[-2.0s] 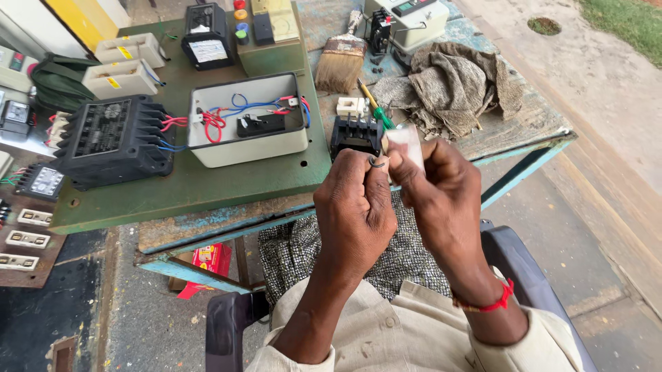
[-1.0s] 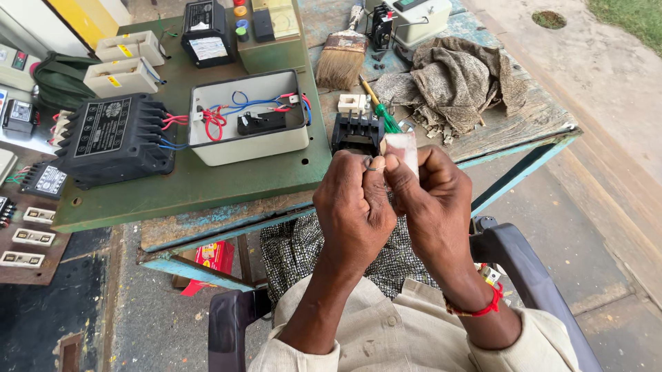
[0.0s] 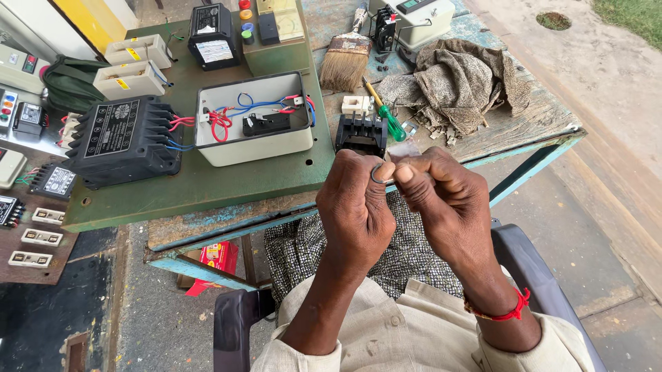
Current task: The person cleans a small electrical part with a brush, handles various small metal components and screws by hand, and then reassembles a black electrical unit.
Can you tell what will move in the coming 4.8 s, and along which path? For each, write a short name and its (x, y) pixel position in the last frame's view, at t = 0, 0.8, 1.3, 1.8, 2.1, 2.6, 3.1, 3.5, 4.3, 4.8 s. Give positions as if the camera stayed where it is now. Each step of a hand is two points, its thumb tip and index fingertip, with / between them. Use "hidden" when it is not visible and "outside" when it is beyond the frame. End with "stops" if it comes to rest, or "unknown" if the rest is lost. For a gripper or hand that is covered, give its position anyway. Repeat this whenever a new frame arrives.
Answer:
folded sandpaper piece: (404, 153) (426, 144) (407, 135) (406, 133) (405, 131) (407, 132) (425, 131) (406, 149) (422, 129) (412, 152)
short black wire: (376, 175) (378, 197) (390, 203) (391, 201) (389, 196) (391, 192) (388, 198) (387, 193) (388, 194) (397, 171)
left hand: (386, 164)/(382, 166) (382, 161)/(378, 192) (385, 163)/(389, 189) (385, 161)/(388, 190) (384, 162)/(388, 187) (386, 163)/(389, 189) (384, 161)/(386, 189) (381, 159)/(388, 180) (387, 161)/(388, 190) (391, 163)/(393, 186)
right hand: (404, 174)/(393, 173) (424, 157)/(424, 135) (402, 154)/(403, 157) (400, 150)/(405, 160) (399, 147)/(402, 158) (401, 148)/(403, 158) (417, 143)/(418, 155) (398, 161)/(400, 168) (413, 135)/(413, 136) (407, 172)/(400, 169)

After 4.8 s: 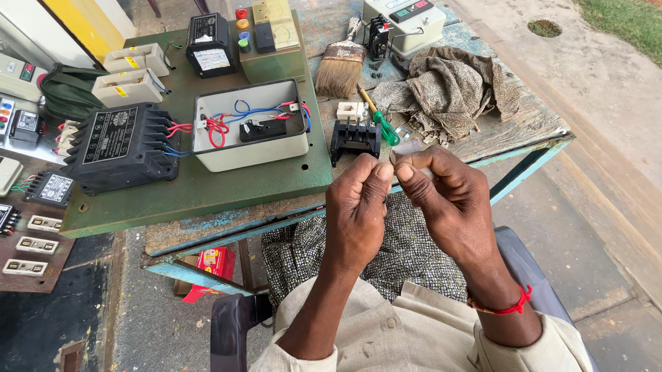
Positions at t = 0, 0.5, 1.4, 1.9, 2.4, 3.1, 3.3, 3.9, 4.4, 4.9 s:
folded sandpaper piece: (408, 154) (416, 143) (410, 145) (408, 149) (406, 154) (419, 137) (401, 143) (409, 139) (410, 131) (421, 145)
left hand: (387, 165)/(389, 187) (389, 166)/(397, 176) (388, 176)/(394, 163) (385, 172)/(389, 168) (379, 175)/(386, 168) (377, 176)/(384, 162) (375, 190)/(389, 170) (384, 190)/(394, 177) (385, 174)/(388, 173) (382, 171)/(383, 174)
right hand: (403, 173)/(396, 170) (400, 167)/(404, 163) (405, 160)/(400, 163) (399, 160)/(398, 169) (398, 161)/(395, 170) (417, 149)/(413, 157) (395, 152)/(395, 162) (401, 144)/(404, 156) (402, 139)/(402, 148) (415, 153)/(412, 157)

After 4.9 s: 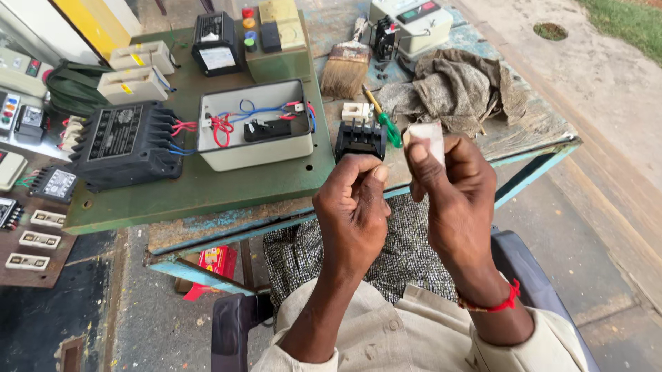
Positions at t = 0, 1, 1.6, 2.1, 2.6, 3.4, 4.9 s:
folded sandpaper piece: (426, 142) hidden (397, 71) stops
short black wire: hidden hidden hidden (357, 87) (358, 91) hidden (416, 92)
white square coil: (357, 112) (357, 112) (357, 112) (357, 112) (357, 112) (415, 145) (420, 109)
left hand: (385, 168)/(386, 171) (360, 100)/(360, 107) (348, 87)/(349, 89) (350, 87)/(350, 88) (354, 94)/(353, 93) (382, 122)/(381, 106) (415, 96)/(412, 97)
right hand: (419, 149)/(416, 154) (403, 60)/(409, 57) (403, 89)/(406, 82) (387, 131)/(374, 112) (370, 120)/(372, 101) (433, 155)/(427, 138) (418, 119)/(426, 102)

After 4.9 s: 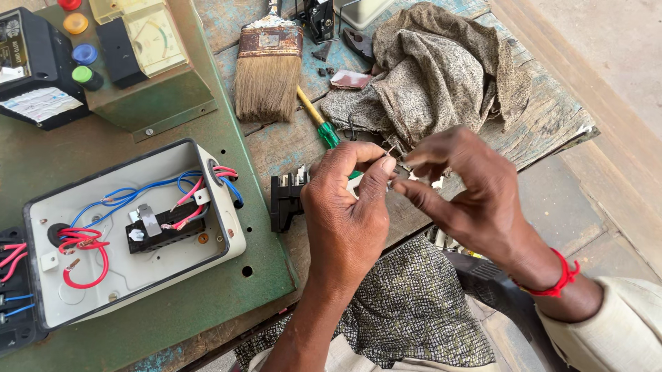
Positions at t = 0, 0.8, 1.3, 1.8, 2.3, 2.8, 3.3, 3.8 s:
short black wire: (390, 153) (405, 164) (394, 172) (400, 175) (397, 177) (412, 166) (412, 168) (408, 175)
white square coil: (399, 173) hidden hidden (388, 182) stops
left hand: (390, 162)/(384, 159) (395, 200)/(395, 172) (393, 200)/(396, 181) (379, 213)/(369, 170) (379, 207)/(368, 163) (381, 205)/(379, 153) stops
right hand: (397, 185)/(406, 162) (415, 176)/(408, 168) (406, 201)/(395, 177) (410, 184)/(404, 160) (407, 190)/(404, 166) (421, 188)/(411, 164) (420, 190)/(411, 169) (414, 194)/(405, 177)

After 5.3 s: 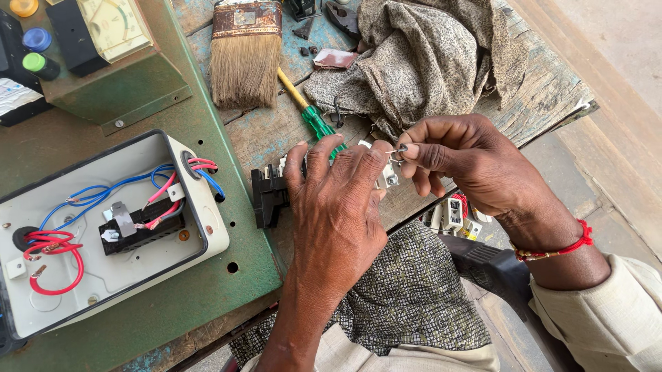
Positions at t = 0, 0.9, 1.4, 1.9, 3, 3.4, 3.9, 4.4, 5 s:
short black wire: (399, 151) (394, 156) (399, 153) (384, 150) (349, 155) hidden hidden hidden hidden
white square coil: (384, 176) (381, 183) (385, 182) (374, 182) (348, 192) (312, 172) (255, 164) (325, 154) (367, 166)
black contactor housing: (271, 194) (271, 194) (271, 194) (271, 194) (271, 194) (271, 194) (271, 194) (292, 188) (308, 183)
left hand: (371, 200)/(385, 142) (380, 204)/(385, 151) (395, 206)/(388, 146) (393, 180)/(394, 150) (339, 167)/(350, 144) (317, 170)/(317, 136) (266, 171)/(245, 126) (326, 167)/(305, 89) (302, 201)/(294, 151)
right hand: (410, 150)/(403, 159) (404, 154)/(399, 159) (414, 148)/(406, 149) (395, 136)/(396, 137) (355, 133)/(360, 148) (361, 79)/(367, 89) (342, 96)/(340, 90) (342, 138)/(337, 126) (362, 145)/(361, 133)

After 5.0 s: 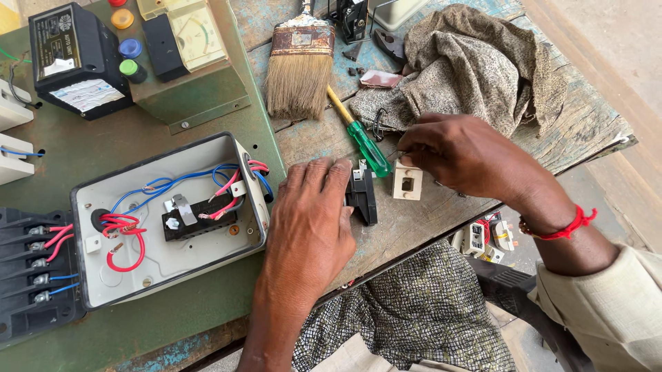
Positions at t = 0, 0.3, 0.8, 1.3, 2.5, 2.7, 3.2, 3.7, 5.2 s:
black contactor housing: (358, 192) (357, 190) (355, 239) (348, 220) (349, 192) (357, 190) (377, 184) (349, 192) (366, 203)
gray-brown rag: (474, 70) (474, 70) (474, 70) (474, 70) (474, 70) (474, 70) (474, 70) (474, 70) (426, 60)
left hand: (346, 209)/(343, 162) (344, 208)/(333, 158) (350, 231)/(321, 193) (332, 204)/(334, 181) (333, 186)/(329, 161) (344, 180)/(336, 152) (359, 179)/(344, 152) (336, 188)/(325, 165) (358, 194)/(349, 167)
right hand: (404, 162)/(404, 151) (402, 160)/(400, 148) (403, 159)/(397, 146) (390, 186)/(393, 148) (422, 188)/(392, 150) (416, 191)/(397, 156) (413, 153)/(396, 134) (409, 144)/(413, 108) (472, 43)/(446, 23)

